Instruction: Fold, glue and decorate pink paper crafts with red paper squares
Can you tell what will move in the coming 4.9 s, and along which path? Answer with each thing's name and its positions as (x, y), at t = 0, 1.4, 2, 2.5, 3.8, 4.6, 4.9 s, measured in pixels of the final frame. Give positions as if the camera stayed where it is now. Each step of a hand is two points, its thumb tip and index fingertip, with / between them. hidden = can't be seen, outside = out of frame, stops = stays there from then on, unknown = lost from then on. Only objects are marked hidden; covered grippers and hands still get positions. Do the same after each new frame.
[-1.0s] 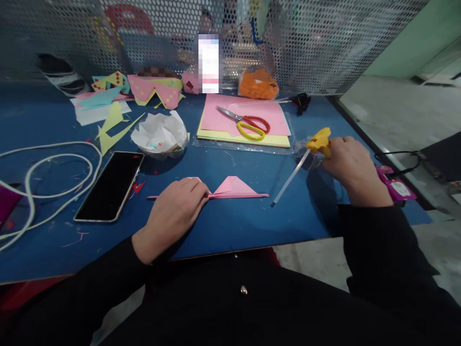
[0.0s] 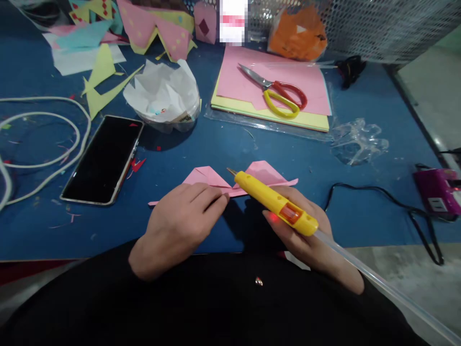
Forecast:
yellow hot glue gun: (277, 204) (283, 232) (284, 233) (292, 233) (327, 227) stops
left hand: (222, 203)/(228, 196) (215, 206)/(224, 200) (214, 207)/(224, 199) (215, 203)/(223, 199) (207, 207)/(222, 199) stops
right hand: (268, 211)/(264, 200) (271, 233)/(275, 229) (275, 236)/(276, 231) (280, 234)/(282, 228) (309, 230)/(313, 232) stops

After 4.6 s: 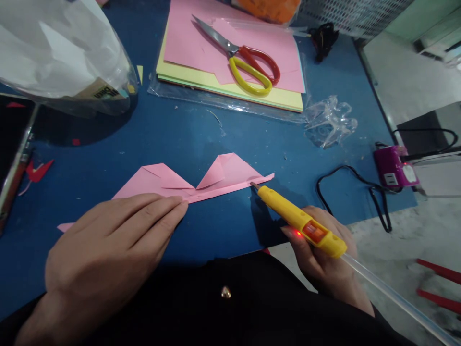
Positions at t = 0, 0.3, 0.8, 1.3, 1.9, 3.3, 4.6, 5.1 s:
yellow hot glue gun: (303, 221) (303, 221) (313, 221) (342, 233) (201, 258) (155, 273) (163, 269) (168, 270)
folded pink paper glasses: (196, 192) (196, 192) (196, 192) (196, 193) (189, 197) (181, 203) stops
left hand: (162, 221)/(183, 206) (161, 221)/(183, 206) (166, 221)/(183, 205) (175, 219)/(186, 205) (101, 239)/(114, 228) (95, 245)/(112, 229) (98, 245)/(110, 229) (94, 245)/(108, 233)
right hand: (284, 226)/(292, 228) (283, 226)/(292, 229) (295, 227)/(299, 226) (307, 238)/(300, 226) (198, 261)/(211, 239) (176, 262)/(181, 258) (175, 267)/(184, 258) (185, 265)/(194, 261)

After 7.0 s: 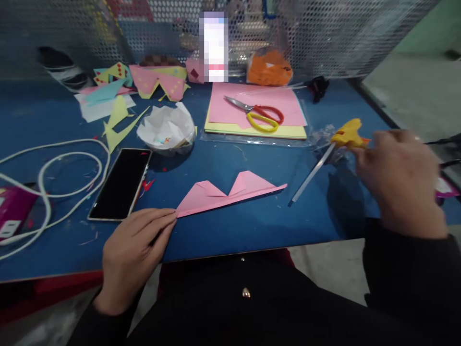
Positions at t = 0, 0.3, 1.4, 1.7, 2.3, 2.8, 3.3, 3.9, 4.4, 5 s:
left hand: (171, 223)/(178, 218) (172, 224)/(178, 216) (204, 210)/(206, 211) (207, 204)/(206, 208) (215, 211)/(223, 203) (233, 232)/(230, 204) (235, 232)/(234, 205) (234, 234)/(229, 205) (217, 234)/(215, 208) (223, 243)/(221, 210)
right hand: (354, 148)/(368, 141) (257, 202)/(252, 201) (244, 200)/(239, 207) (247, 201)/(241, 206) (244, 198)/(240, 203) (271, 220)/(266, 211) (237, 238)/(239, 206) (258, 230)/(272, 203) (222, 239)/(223, 210) (226, 234)/(223, 209)

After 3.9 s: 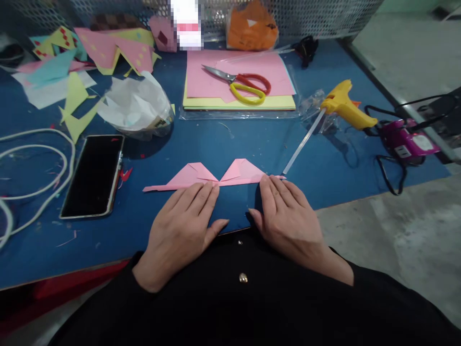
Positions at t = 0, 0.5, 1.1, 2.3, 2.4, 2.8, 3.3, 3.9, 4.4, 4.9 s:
left hand: (226, 214)/(219, 186) (209, 216)/(204, 190) (217, 224)/(211, 192) (218, 223)/(207, 190) (212, 223)/(195, 189) (199, 220)/(180, 188) (205, 219)/(181, 188) (204, 216)/(190, 185) (225, 238)/(215, 182) (225, 236)/(216, 182)
right hand: (251, 207)/(264, 178) (215, 220)/(213, 192) (218, 215)/(213, 191) (221, 217)/(217, 191) (221, 217)/(217, 190) (246, 207)/(244, 180) (251, 210)/(254, 181) (249, 206)/(250, 181) (227, 223)/(223, 180) (226, 222)/(222, 181)

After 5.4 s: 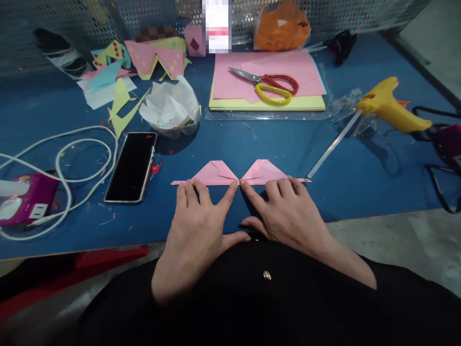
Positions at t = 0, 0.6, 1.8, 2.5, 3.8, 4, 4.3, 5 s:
folded pink paper glasses: (239, 181) (239, 180) (236, 165) stops
left hand: (241, 234)/(234, 179) (222, 205)/(211, 183) (245, 201)/(233, 167) (212, 193)/(191, 169) (239, 198)/(233, 171) (238, 198)/(234, 172) (237, 199)/(227, 171) (199, 191)/(194, 170)
right hand: (242, 219)/(243, 179) (267, 206)/(270, 182) (234, 195)/(238, 165) (262, 180)/(274, 157) (231, 204)/(232, 167) (233, 203)/(236, 169) (257, 186)/(272, 153) (263, 179)/(277, 151)

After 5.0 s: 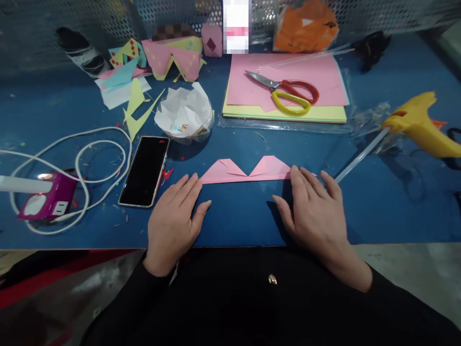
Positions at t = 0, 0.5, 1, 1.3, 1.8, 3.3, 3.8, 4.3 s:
left hand: (209, 202)/(205, 180) (207, 200)/(204, 180) (212, 204)/(203, 181) (216, 210)/(202, 182) (217, 217)/(201, 182) (246, 225)/(241, 186) (248, 224)/(243, 186) (215, 215)/(206, 184)
right hand: (274, 194)/(291, 167) (275, 195)/(290, 168) (280, 196)/(289, 169) (278, 197)/(288, 170) (278, 196)/(286, 172) (259, 208)/(261, 177) (261, 206)/(269, 177) (286, 192)/(290, 174)

